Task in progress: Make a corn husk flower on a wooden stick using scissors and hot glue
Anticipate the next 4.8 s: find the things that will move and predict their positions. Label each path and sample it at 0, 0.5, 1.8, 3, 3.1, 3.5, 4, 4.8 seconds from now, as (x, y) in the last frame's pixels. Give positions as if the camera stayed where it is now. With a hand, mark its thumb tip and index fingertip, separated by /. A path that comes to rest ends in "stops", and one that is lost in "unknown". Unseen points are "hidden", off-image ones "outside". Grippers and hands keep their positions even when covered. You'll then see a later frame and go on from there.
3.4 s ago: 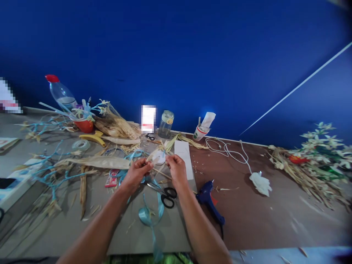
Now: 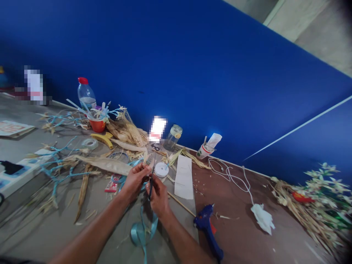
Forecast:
black-handled scissors: (151, 183) (151, 183) (172, 172) hidden hidden (158, 187) (158, 187) (157, 180)
small corn husk flower piece: (149, 161) (148, 162) (156, 168) (144, 164) stops
left hand: (153, 167)/(148, 171) (153, 168)/(148, 171) (159, 176)/(154, 178) (145, 163)/(142, 165) stops
right hand: (147, 183)/(144, 176) (148, 183)/(144, 174) (164, 173)/(170, 168) unknown

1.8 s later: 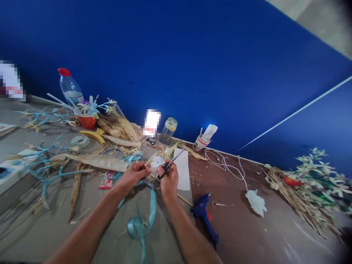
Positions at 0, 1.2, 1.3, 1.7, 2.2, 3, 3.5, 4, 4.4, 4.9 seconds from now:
black-handled scissors: (168, 166) hidden hidden (154, 181) (154, 181) (153, 174) (147, 186) (145, 184) (148, 186) (148, 186)
small corn husk flower piece: (150, 163) (138, 159) (138, 159) (138, 159) (138, 159) (138, 157) (136, 151) (140, 154) (143, 165) (142, 154)
left hand: (153, 170)/(149, 172) (139, 158)/(136, 161) (139, 159)/(136, 161) (139, 158)/(136, 161) (139, 158)/(135, 161) (140, 157)/(135, 161) (144, 160)/(139, 163) (144, 162)/(139, 166) (145, 161)/(141, 165) (142, 159)/(145, 161)

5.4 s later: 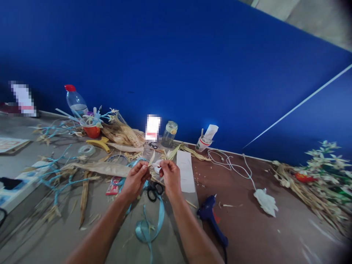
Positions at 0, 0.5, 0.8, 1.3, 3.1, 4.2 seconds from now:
small corn husk flower piece: (152, 161) (155, 164) (156, 165) (157, 169) (155, 167) (159, 169)
left hand: (149, 166)/(147, 167) (151, 169)/(152, 167) (152, 170)/(153, 170) (153, 171)/(154, 172) (150, 169)/(150, 170) (155, 172)/(157, 171)
right hand: (162, 160)/(160, 166) (162, 162)/(161, 167) (160, 163)/(159, 168) (162, 162)/(163, 170) (168, 160)/(169, 168) (167, 162)/(166, 170)

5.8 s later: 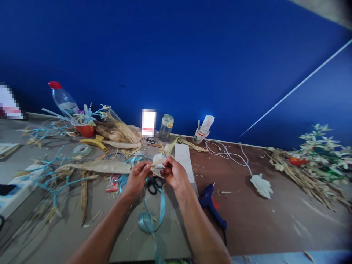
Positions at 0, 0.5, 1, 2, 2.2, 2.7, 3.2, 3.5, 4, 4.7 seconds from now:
blue hot glue gun: (207, 199) (207, 199) (207, 196) (155, 181) (153, 175) (153, 174) (155, 172) stops
small corn husk flower piece: (156, 164) (149, 157) (145, 155) (141, 154) (140, 154) (140, 155) stops
left hand: (151, 164)/(152, 166) (145, 161)/(146, 161) (143, 160)/(143, 159) (138, 158)/(138, 161) stops
right hand: (167, 154)/(169, 162) (165, 161)/(165, 165) (207, 197)/(210, 188) (153, 199)/(155, 184) (153, 187)/(155, 182) stops

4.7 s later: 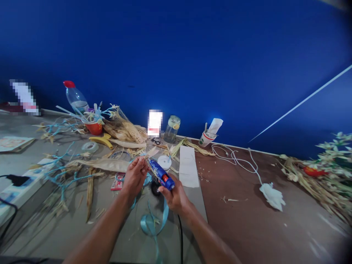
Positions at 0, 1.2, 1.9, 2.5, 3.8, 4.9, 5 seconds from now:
blue hot glue gun: (161, 174) (159, 177) (160, 176) (160, 176) (161, 175) (172, 174) (177, 174)
right hand: (159, 188)/(160, 184) (158, 191)/(159, 186) (159, 187)/(160, 184) (158, 187)/(160, 184) (160, 187)/(160, 185) (170, 184)/(171, 182) (174, 184)/(177, 184)

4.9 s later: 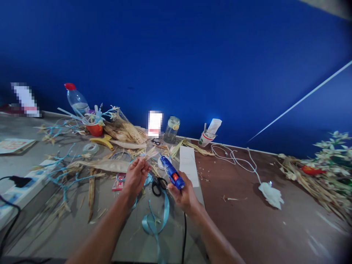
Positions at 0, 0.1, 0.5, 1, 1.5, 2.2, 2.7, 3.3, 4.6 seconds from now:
blue hot glue gun: (172, 173) (177, 173) (200, 199) (195, 205) stops
small corn husk flower piece: (150, 154) (150, 154) (149, 155) (150, 156) (151, 157) (151, 157) (150, 160) (155, 164) (162, 167)
left hand: (146, 158)/(143, 163) (145, 158)/(143, 163) (145, 159)/(143, 162) (146, 160)/(146, 162) (147, 161)/(149, 163) (148, 163)/(148, 162) (149, 164)/(147, 163) (152, 163)/(152, 167) (157, 172)/(159, 174)
right hand: (170, 183)/(171, 181) (174, 183)/(177, 183) (201, 207)/(202, 201) (185, 182)/(179, 179) (150, 163)/(152, 164) (150, 164)/(149, 165) (149, 165)/(151, 165) (162, 158)/(160, 159) (166, 160)/(168, 164)

